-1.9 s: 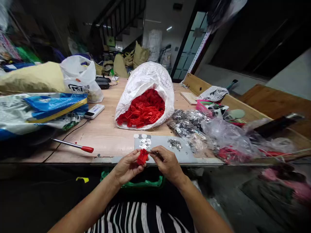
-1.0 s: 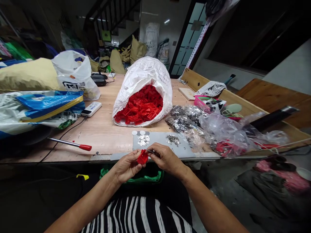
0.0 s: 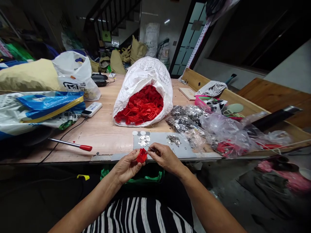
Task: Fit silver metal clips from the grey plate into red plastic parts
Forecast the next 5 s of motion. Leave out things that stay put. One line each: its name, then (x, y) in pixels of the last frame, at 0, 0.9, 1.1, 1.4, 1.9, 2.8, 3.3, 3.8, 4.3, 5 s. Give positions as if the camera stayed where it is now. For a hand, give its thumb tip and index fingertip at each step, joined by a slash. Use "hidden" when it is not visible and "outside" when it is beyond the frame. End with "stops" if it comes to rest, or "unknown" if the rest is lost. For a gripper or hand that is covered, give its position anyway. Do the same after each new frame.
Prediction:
red plastic housing: (142, 156) (143, 159) (142, 157) (142, 158) (142, 157) (144, 159) (143, 159) (144, 160) (145, 162) (144, 155)
left hand: (140, 152)/(141, 151) (141, 155)/(142, 153) (140, 153)/(140, 152) (141, 155)/(140, 152) (141, 153)/(140, 151) (142, 155)/(142, 153) (142, 155)/(142, 153) (143, 155)/(142, 154) (145, 156)/(144, 154) (147, 162)/(147, 151)

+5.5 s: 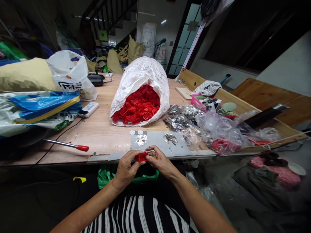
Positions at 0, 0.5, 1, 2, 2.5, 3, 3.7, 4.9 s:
red plastic housing: (141, 157) (139, 156) (136, 152) (133, 154) (133, 154) (133, 154) (135, 154) (139, 160)
small screwdriver: (151, 152) (150, 157) (169, 140) (247, 134) (251, 134) (177, 145) (167, 139) (150, 155)
left hand: (144, 163)/(144, 153) (140, 159)/(139, 152) (136, 156)/(135, 149) (133, 157)/(130, 151) (134, 156)/(130, 151) (133, 157)/(130, 150) (136, 157)/(135, 150) (141, 164)/(141, 157)
right hand: (146, 155)/(147, 150) (146, 159)/(143, 157) (169, 143)/(169, 142) (244, 134)/(243, 132) (247, 134)/(246, 133) (175, 145)/(174, 144) (167, 140)/(165, 138) (144, 161)/(143, 157)

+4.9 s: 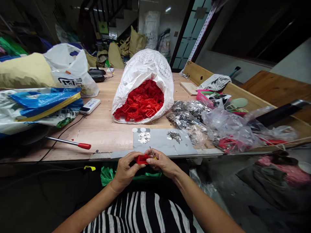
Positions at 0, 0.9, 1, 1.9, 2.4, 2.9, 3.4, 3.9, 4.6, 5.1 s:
red plastic housing: (142, 159) (135, 150) (134, 149) (137, 151) (136, 150) stops
small screwdriver: (154, 154) (151, 138) (151, 138) (151, 144) (146, 151) (148, 147) (144, 150) (144, 151) (147, 149) (144, 151)
left hand: (144, 163)/(144, 156) (130, 147)/(135, 147) (130, 147)/(135, 148) (139, 154)/(136, 145) (136, 152)/(135, 141) (138, 154)/(136, 142) (138, 149)/(138, 138) (136, 148)/(138, 139) (139, 153)/(139, 144) (138, 153)/(140, 143)
right hand: (147, 160)/(147, 156) (150, 140)/(151, 139) (150, 140)/(151, 140) (148, 145)/(146, 145) (144, 153)/(140, 154) (148, 150)/(142, 146) (143, 152)/(138, 150) (142, 153)/(140, 154) (147, 152)/(143, 148) (145, 152)/(141, 151)

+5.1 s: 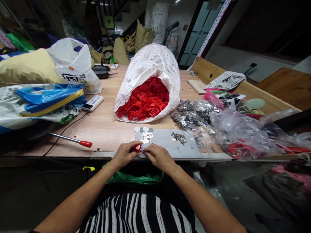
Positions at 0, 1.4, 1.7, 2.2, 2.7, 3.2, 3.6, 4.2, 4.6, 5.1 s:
red plastic housing: hidden hidden hidden hidden hidden hidden (140, 137) (138, 155) (136, 154) (136, 153)
small screwdriver: (146, 151) (149, 151) (143, 153) (144, 149) (157, 131) (156, 116) (149, 145) (177, 140) (172, 140) (165, 145)
left hand: (140, 153)/(142, 143) (139, 153)/(137, 144) (132, 145)/(133, 146) (133, 148)/(134, 150) (135, 174)/(139, 164) (139, 176)/(142, 168) (138, 154)/(136, 138) (140, 157)/(140, 151) (140, 157)/(137, 148) (139, 158)/(135, 149)
right hand: (147, 153)/(142, 152) (148, 153)/(144, 150) (142, 157)/(138, 145) (146, 151)/(140, 148) (155, 133)/(153, 129) (154, 121)/(151, 118) (144, 147)/(138, 142) (176, 141)/(175, 140) (171, 141)/(170, 140) (165, 146)/(163, 145)

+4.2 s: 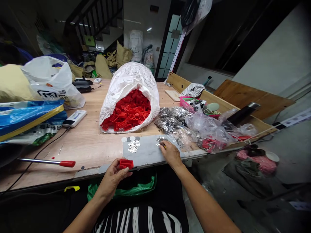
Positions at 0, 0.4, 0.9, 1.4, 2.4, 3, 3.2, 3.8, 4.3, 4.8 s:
red plastic housing: (126, 164) (125, 163) (124, 163) (125, 166) (126, 170) (127, 170) (127, 172) (132, 164) (125, 162) (123, 163)
small screwdriver: (162, 144) (158, 144) (152, 150) (137, 161) (135, 163) (141, 157) (138, 159) (141, 158) (139, 147) (138, 148)
left hand: (129, 166)/(128, 160) (128, 166)/(125, 157) (127, 167)/(123, 158) (128, 169)/(127, 160) (124, 166)/(130, 166) (124, 165)/(132, 156) (125, 165)/(132, 156) (135, 170)/(134, 159) (124, 162)/(124, 157) (123, 162)/(123, 158)
right hand: (161, 145)/(160, 144) (156, 145)/(155, 145) (151, 151)/(150, 150) (134, 164)/(131, 164) (135, 166)/(127, 164) (135, 161)/(134, 160) (132, 165)/(134, 165) (135, 163)/(140, 162) (139, 149)/(138, 149) (137, 150)/(137, 150)

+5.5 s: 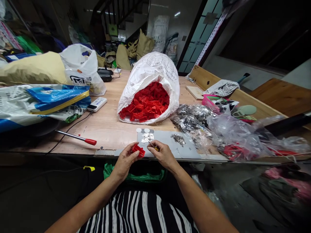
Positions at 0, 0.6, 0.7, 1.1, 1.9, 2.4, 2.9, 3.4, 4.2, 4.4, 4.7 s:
small screwdriver: (154, 146) (149, 154) (149, 154) (150, 153) (151, 154) (151, 151) (147, 152) stops
left hand: (139, 151)/(139, 143) (140, 150)/(141, 141) (141, 150)/(142, 142) (141, 151)/(142, 142) (142, 152)/(143, 144) (143, 153)/(144, 144) (144, 153)/(146, 144) (143, 155)/(145, 147) (144, 154)/(148, 145) stops
right hand: (149, 147)/(149, 149) (148, 158)/(143, 157) (148, 158)/(143, 157) (148, 157)/(145, 154) (147, 158)/(147, 154) (151, 153)/(148, 150) (150, 154)/(146, 153) stops

